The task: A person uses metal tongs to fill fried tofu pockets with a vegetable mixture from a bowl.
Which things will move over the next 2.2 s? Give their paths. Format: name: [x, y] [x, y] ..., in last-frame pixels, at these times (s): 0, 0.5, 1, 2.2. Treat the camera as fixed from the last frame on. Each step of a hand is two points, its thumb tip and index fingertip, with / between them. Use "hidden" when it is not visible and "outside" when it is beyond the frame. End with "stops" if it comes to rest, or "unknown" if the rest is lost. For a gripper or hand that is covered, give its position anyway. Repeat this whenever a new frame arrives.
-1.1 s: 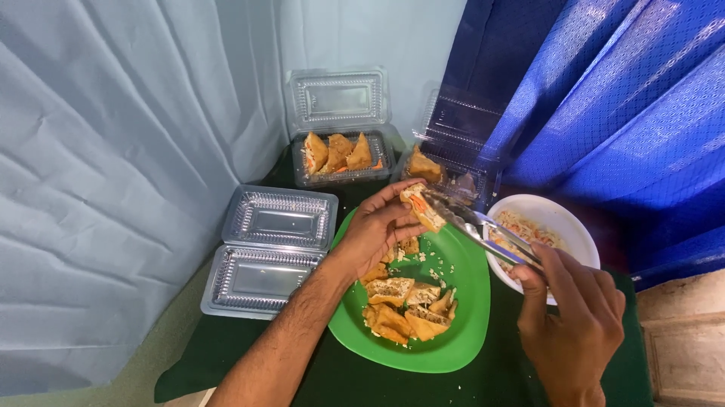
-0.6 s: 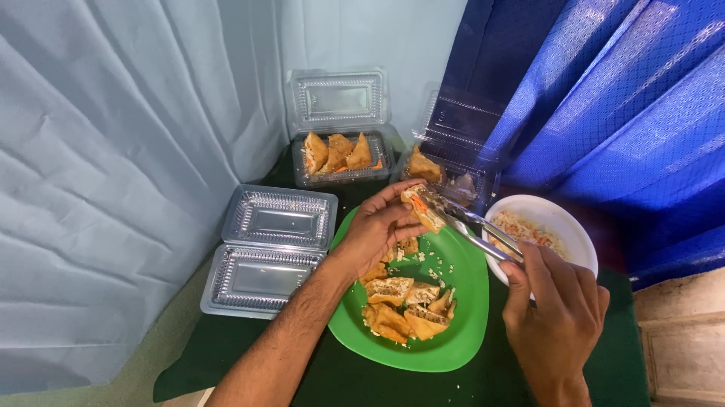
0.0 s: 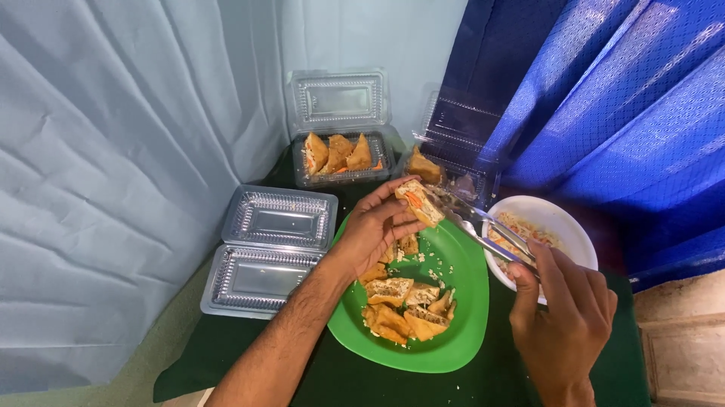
metal tongs: [485, 230] [530, 226] [576, 250] [599, 285]
stuffed fried tofu pocket: [419, 203] [415, 199] [411, 193] [435, 199]
left hand: [405, 203]/[416, 179] [403, 200]/[411, 175] [397, 198]/[407, 172] [431, 220]/[423, 185]
right hand: [518, 263]/[531, 246] [547, 254]/[566, 234] [610, 278]/[623, 261] [432, 215]/[440, 184]

